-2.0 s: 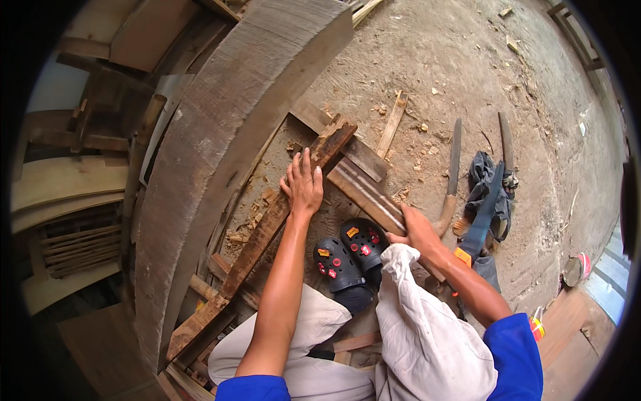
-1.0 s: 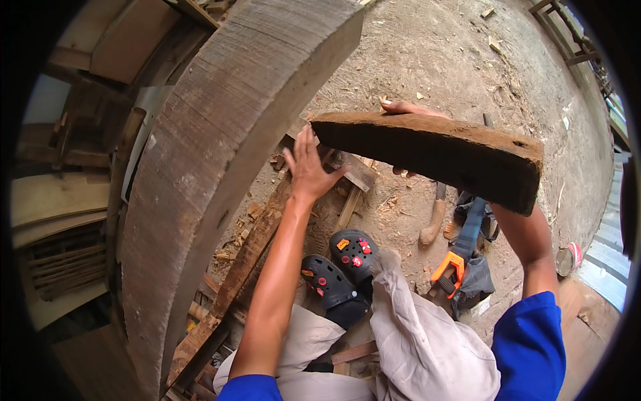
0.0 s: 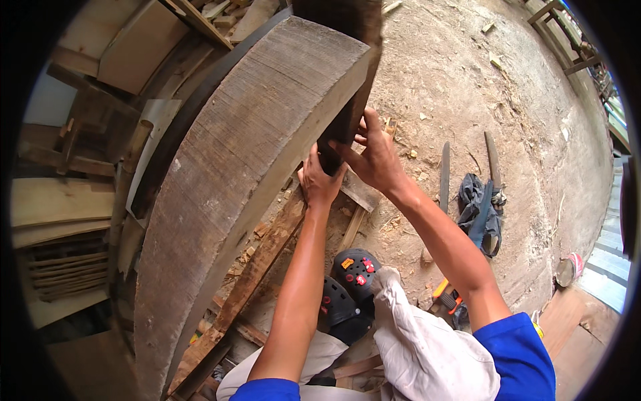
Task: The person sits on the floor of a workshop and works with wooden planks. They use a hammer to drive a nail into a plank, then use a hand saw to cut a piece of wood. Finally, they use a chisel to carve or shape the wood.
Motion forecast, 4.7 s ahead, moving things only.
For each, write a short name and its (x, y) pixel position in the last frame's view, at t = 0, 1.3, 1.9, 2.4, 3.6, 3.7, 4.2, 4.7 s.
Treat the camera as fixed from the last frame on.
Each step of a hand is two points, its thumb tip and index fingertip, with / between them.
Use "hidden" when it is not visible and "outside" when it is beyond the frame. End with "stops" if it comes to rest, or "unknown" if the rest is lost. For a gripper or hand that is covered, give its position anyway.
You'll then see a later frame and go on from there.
short dark curved wooden piece: (353, 100) (343, 121) (406, 105) (409, 158) (414, 138) (463, 101) (394, 80) (345, 134)
wooden frame of a long beam joined to a curved plank: (266, 253) (266, 253) (264, 260) (243, 288) (253, 274) (252, 279) (249, 274) (245, 278)
left hand: (345, 166)/(316, 143) (349, 166)/(317, 143) (354, 182)/(331, 152) (334, 198)/(321, 158) (332, 188)/(315, 157) (332, 189)/(315, 159) (335, 182)/(315, 156) (337, 181)/(318, 154)
right hand: (334, 145)/(351, 109) (334, 150)/(345, 116) (380, 133)/(393, 124) (403, 160)/(403, 163) (420, 165)/(424, 130) (445, 131)/(450, 121) (363, 106)/(365, 85) (334, 115)/(336, 96)

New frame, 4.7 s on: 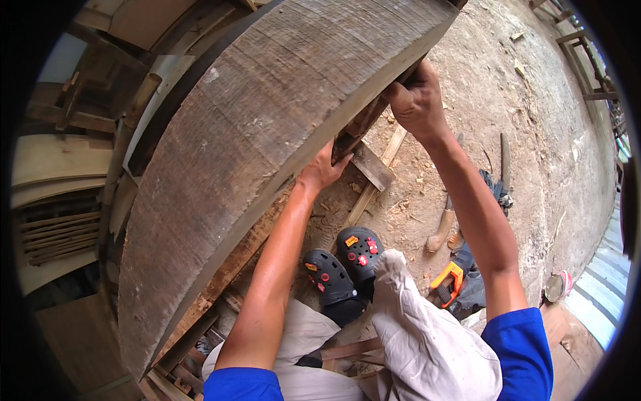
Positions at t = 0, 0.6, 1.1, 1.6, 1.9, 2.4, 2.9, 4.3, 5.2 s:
short dark curved wooden piece: (379, 103) (375, 109) (375, 79) (363, 96) (363, 98) (363, 103) (360, 98) (353, 90) (347, 84)
wooden frame of a long beam joined to a curved plank: (248, 246) (248, 245) (272, 220) (266, 225) (266, 225) (266, 228) (268, 226) (252, 243) (239, 255)
left hand: (351, 156)/(335, 125) (350, 154)/(334, 126) (365, 137)/(339, 117) (360, 136)/(340, 117) (357, 135)/(337, 117) (353, 135)/(337, 121) (350, 134)/(339, 123) (322, 93)/(329, 83) (331, 101)/(331, 91)
right hand: (372, 81)/(374, 64) (365, 78)/(369, 60) (352, 81)/(360, 52) (348, 135)/(355, 116) (350, 136)/(356, 121) (346, 135)/(352, 123) (343, 131)/(351, 124) (357, 147)/(374, 127) (453, 248)/(465, 235)

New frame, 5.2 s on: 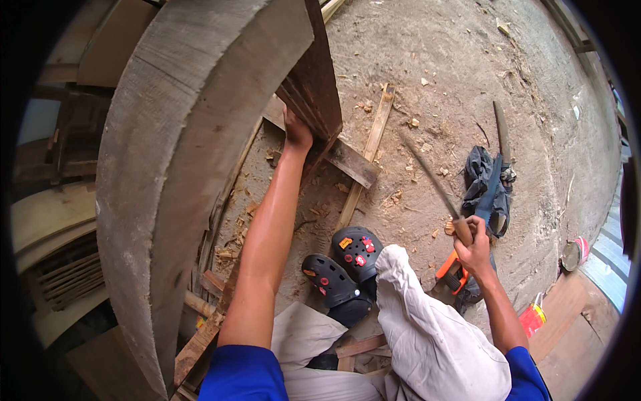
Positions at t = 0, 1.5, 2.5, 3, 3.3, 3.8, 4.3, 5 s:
short dark curved wooden piece: (314, 80) (292, 70) (309, 66) (403, 109) stops
wooden frame of a long beam joined to a curved plank: (234, 276) (226, 295) (235, 280) (249, 252) (248, 257) (240, 278) (273, 265) (243, 285)
machete with wooden handle: (441, 190) (384, 174) (435, 252) stops
left hand: (301, 101)/(301, 91) (287, 96)/(298, 83) (290, 103)/(300, 96) (325, 167)/(292, 147) (320, 172)/(292, 148) (311, 195)/(287, 173) (323, 200)/(300, 174) outside/(161, 364)
right hand: (454, 235)/(466, 220) (416, 209)/(422, 196) (315, 132)/(337, 71) (402, 126)/(418, 113) (339, 153)/(332, 109) (334, 156)/(311, 122) (350, 163)/(329, 131) (352, 146)/(332, 124)

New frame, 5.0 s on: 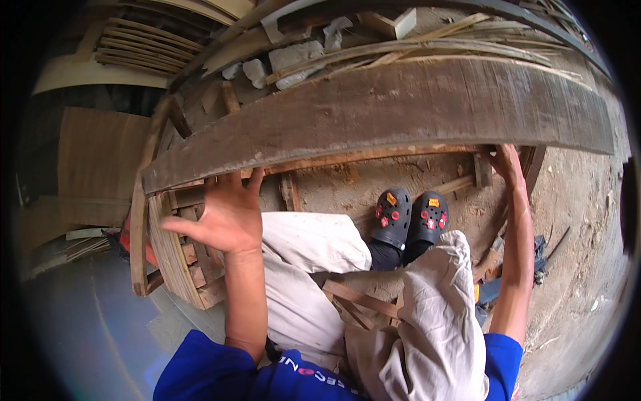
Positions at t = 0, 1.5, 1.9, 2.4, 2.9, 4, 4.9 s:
wooden frame of a long beam joined to a curved plank: (325, 160) (342, 116) (369, 117) (381, 116) (358, 114) (358, 117) (369, 114)
hand saw with orange handle: (491, 290) (491, 290) (491, 290) (502, 288) (528, 287) (495, 187) (507, 178)
left hand: (160, 227)/(203, 147) (440, 138)/(436, 110) (456, 128)/(449, 102) (440, 166)/(456, 140) (439, 128)/(428, 100) (428, 134)/(428, 105) (452, 135)/(430, 104)
right hand: (484, 154)/(488, 130) (466, 142)/(477, 115) (476, 167)/(493, 153) (460, 280)/(478, 294) (489, 316)/(504, 305) (474, 232)/(486, 218) (476, 215)/(492, 201)

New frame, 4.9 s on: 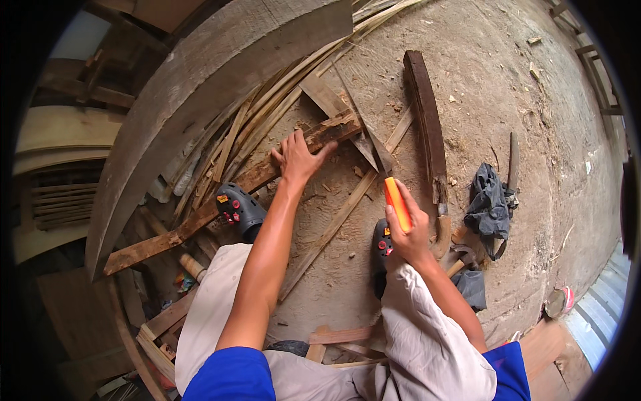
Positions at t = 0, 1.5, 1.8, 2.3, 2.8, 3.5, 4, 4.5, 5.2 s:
hand saw with orange handle: (379, 160) (362, 176) (364, 180) (362, 169) (366, 183) (366, 175) (372, 189) (365, 172) (372, 199)
left hand: (332, 145)/(298, 130) (339, 135)/(315, 127) (340, 134)/(315, 125) (341, 135)/(314, 126) (341, 135)/(316, 127) (341, 136)/(315, 127) (342, 137)/(316, 128) (343, 135)/(316, 128) (327, 127)/(318, 132)
right hand: (388, 208)/(397, 182) (379, 227)/(385, 201) (382, 227)/(388, 200) (385, 225)/(389, 200) (388, 229)/(394, 201) (391, 232)/(395, 207) (395, 229)/(399, 200) (389, 223)/(393, 195) (391, 239)/(399, 211)

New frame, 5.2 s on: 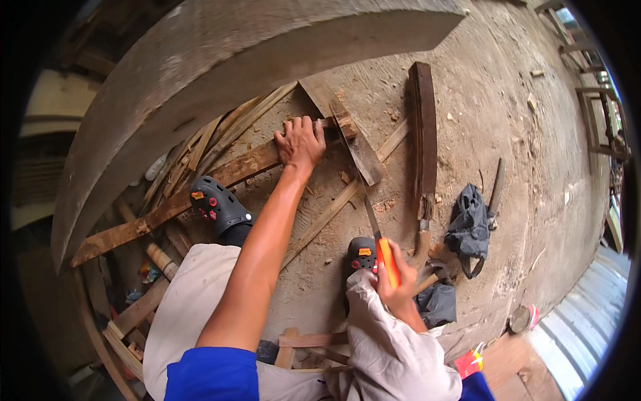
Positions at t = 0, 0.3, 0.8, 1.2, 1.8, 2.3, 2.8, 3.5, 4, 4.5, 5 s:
wooden frame of a long beam joined to a curved plank: (233, 170) (232, 168) (232, 170) (233, 169) (232, 171) (211, 182) (206, 190) (212, 182) (208, 185) (211, 181) (200, 190)
hand saw with orange handle: (371, 214) (361, 177) (366, 189) (368, 171) (369, 213) (370, 217) (372, 229) (356, 149) (355, 156) (361, 176) (360, 192)
left hand: (318, 123)/(308, 126) (318, 121)/(308, 124) (318, 122)/(308, 123) (316, 118)/(308, 122) (308, 114)/(306, 128) (308, 113)/(305, 125) (312, 109)/(298, 111) (311, 116)/(308, 127) (310, 114)/(303, 121) (309, 115)/(306, 127) (302, 114)/(298, 126)
right hand: (376, 250)/(388, 222) (370, 227)/(376, 202) (378, 236)/(387, 207) (383, 236)/(389, 185) (376, 266)/(385, 241) (381, 263)/(387, 236) (383, 277)/(390, 251) (373, 195)/(376, 175) (364, 199)/(369, 178) (370, 219)/(378, 195) (365, 245)/(375, 219)

